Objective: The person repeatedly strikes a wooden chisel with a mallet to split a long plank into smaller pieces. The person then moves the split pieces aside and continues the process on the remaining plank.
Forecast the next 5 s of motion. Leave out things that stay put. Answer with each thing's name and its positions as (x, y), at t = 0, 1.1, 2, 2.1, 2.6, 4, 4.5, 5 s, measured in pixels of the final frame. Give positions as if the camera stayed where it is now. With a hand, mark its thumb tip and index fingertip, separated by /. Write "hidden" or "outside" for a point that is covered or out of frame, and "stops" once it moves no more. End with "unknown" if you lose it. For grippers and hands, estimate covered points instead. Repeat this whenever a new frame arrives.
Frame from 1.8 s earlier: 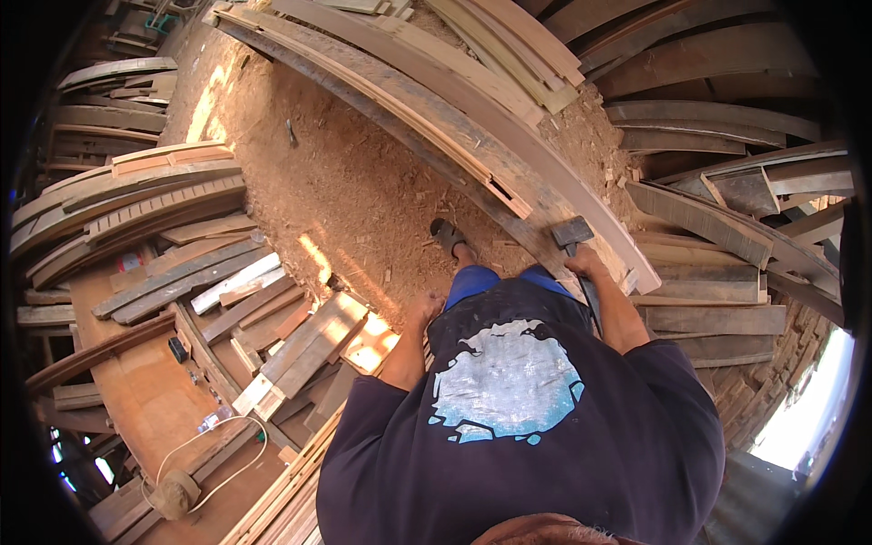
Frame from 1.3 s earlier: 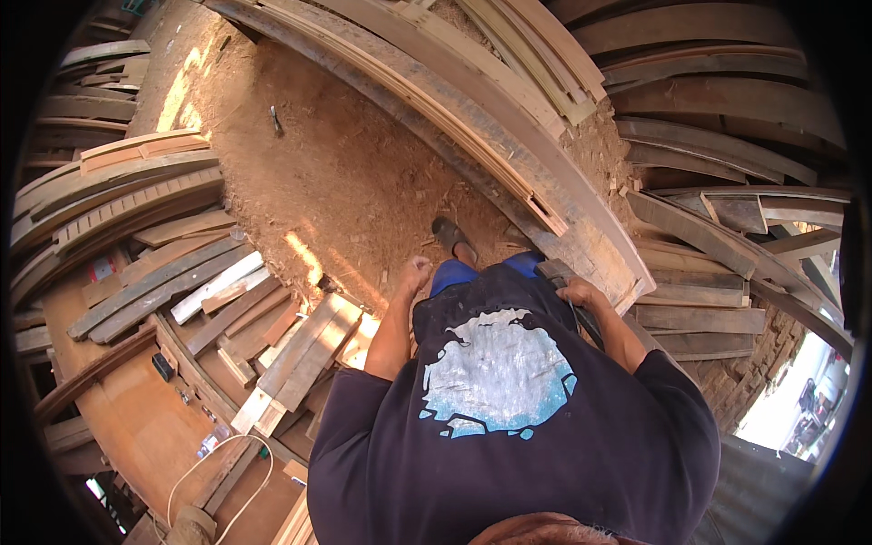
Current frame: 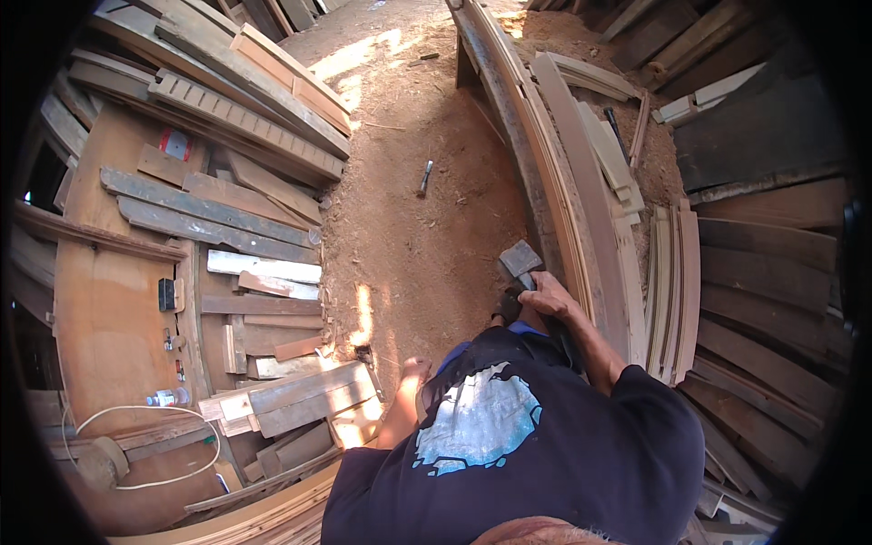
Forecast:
square-headed metal mallet with dark handle: (525, 267) (584, 122) (627, 151) (625, 152) (627, 161) (521, 133) (480, 229) (511, 227)
dark chisel with flared handle end: (613, 125) (613, 125) (613, 125) (613, 125) (613, 125) (496, 101) (453, 192) (476, 196)
left hand: (430, 360)/(429, 362) (443, 135)/(436, 131) (513, 92)/(493, 84) (508, 94)/(489, 86) (513, 89)/(496, 82) (471, 113)/(466, 117) (416, 186)/(414, 189) (434, 200)/(431, 194)
right hand: (525, 302)/(530, 295) (573, 127)/(576, 128) (618, 154)/(627, 160) (617, 154)/(628, 161) (616, 161)/(626, 169) (517, 134)/(523, 142) (475, 231)/(490, 234) (500, 233)/(513, 225)

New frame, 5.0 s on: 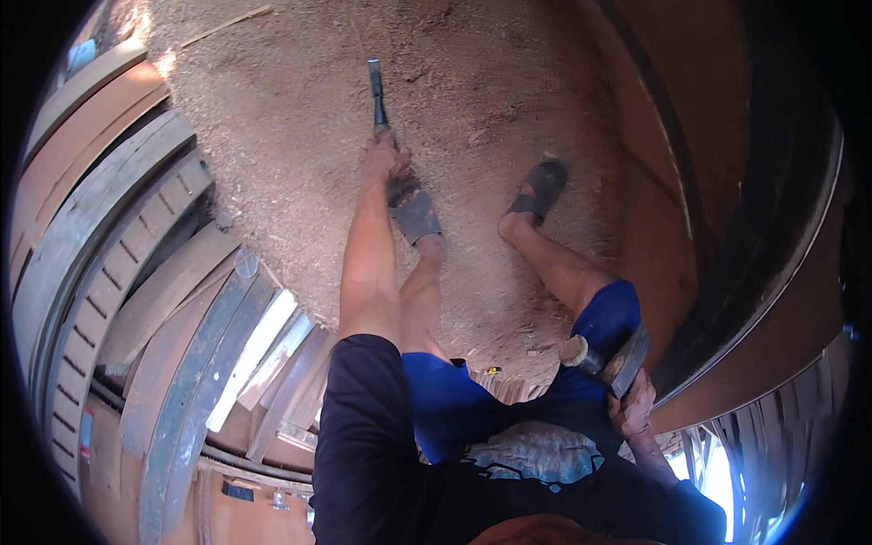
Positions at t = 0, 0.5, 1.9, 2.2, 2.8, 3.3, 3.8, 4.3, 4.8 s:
square-headed metal mallet with dark handle: (627, 368) (603, 354) (520, 422) (524, 428) (570, 449) (631, 425) (665, 386) (702, 403) (684, 487)
chisel with worn round wooden handle: (380, 112) (395, 174) (677, 499) (700, 496) (650, 422) (650, 407) (650, 422) (635, 434) (641, 476)
dark chisel with flared handle end: (586, 357) (561, 349) (538, 412) (543, 419) (589, 439) (637, 415) (664, 378) (700, 396) (693, 411)
left hand: (404, 151)/(389, 129) (417, 181)/(408, 155) (666, 505)/(686, 498) (695, 512)/(714, 494) (639, 423)/(668, 400) (645, 410)/(659, 393) (644, 416)/(655, 400) (646, 418)/(656, 406) (649, 469)/(649, 468)
right hand: (612, 389)/(629, 365) (591, 383)/(608, 370) (512, 431)/(511, 421) (515, 435)/(508, 431) (568, 450)/(564, 448) (621, 433)/(624, 427) (656, 397)/(662, 387) (694, 411)/(695, 400) (671, 492)/(676, 486)

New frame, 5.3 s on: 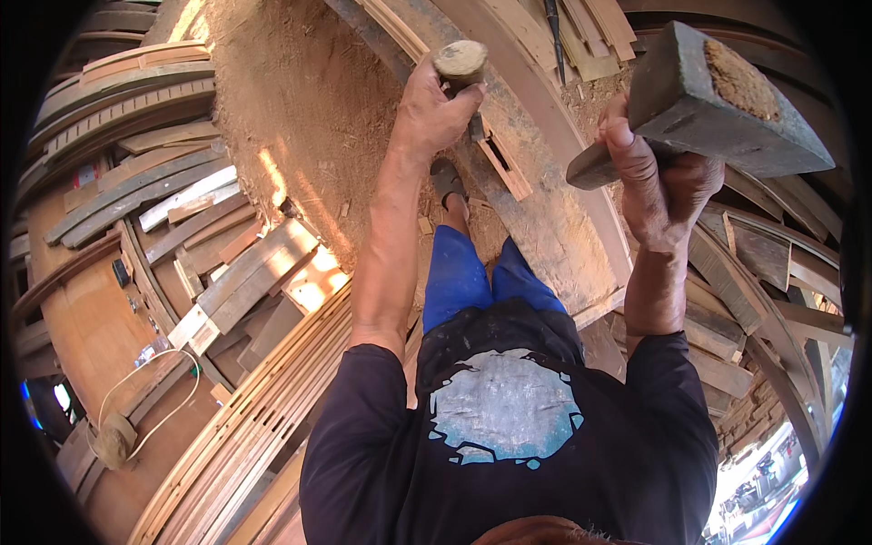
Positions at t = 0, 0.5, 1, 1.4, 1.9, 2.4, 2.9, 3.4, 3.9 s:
square-headed metal mallet with dark handle: (695, 120) (719, 141) (715, 117) (707, 100) (694, 83) (675, 76) (609, 68) (517, 67) (508, 65)
chisel with worn round wooden handle: (462, 76) (418, 76) (432, 82) (438, 85) (452, 86) (471, 102) (449, 94) (465, 111) (468, 102)
left hand: (478, 82)/(465, 56) (454, 68)/(432, 60) (472, 75)/(463, 68) (478, 78)/(466, 80) (493, 81)/(477, 77) (514, 95)/(492, 88) (492, 87)/(472, 74) (509, 96)/(497, 87) (509, 97)/(500, 84)
right hand: (611, 128)/(624, 105) (646, 135)/(649, 101) (639, 112)/(644, 89) (627, 99)/(632, 81) (607, 102)/(617, 90) (583, 103)/(597, 66) (567, 97)/(564, 63) (537, 99)/(548, 86) (549, 89)/(551, 67)

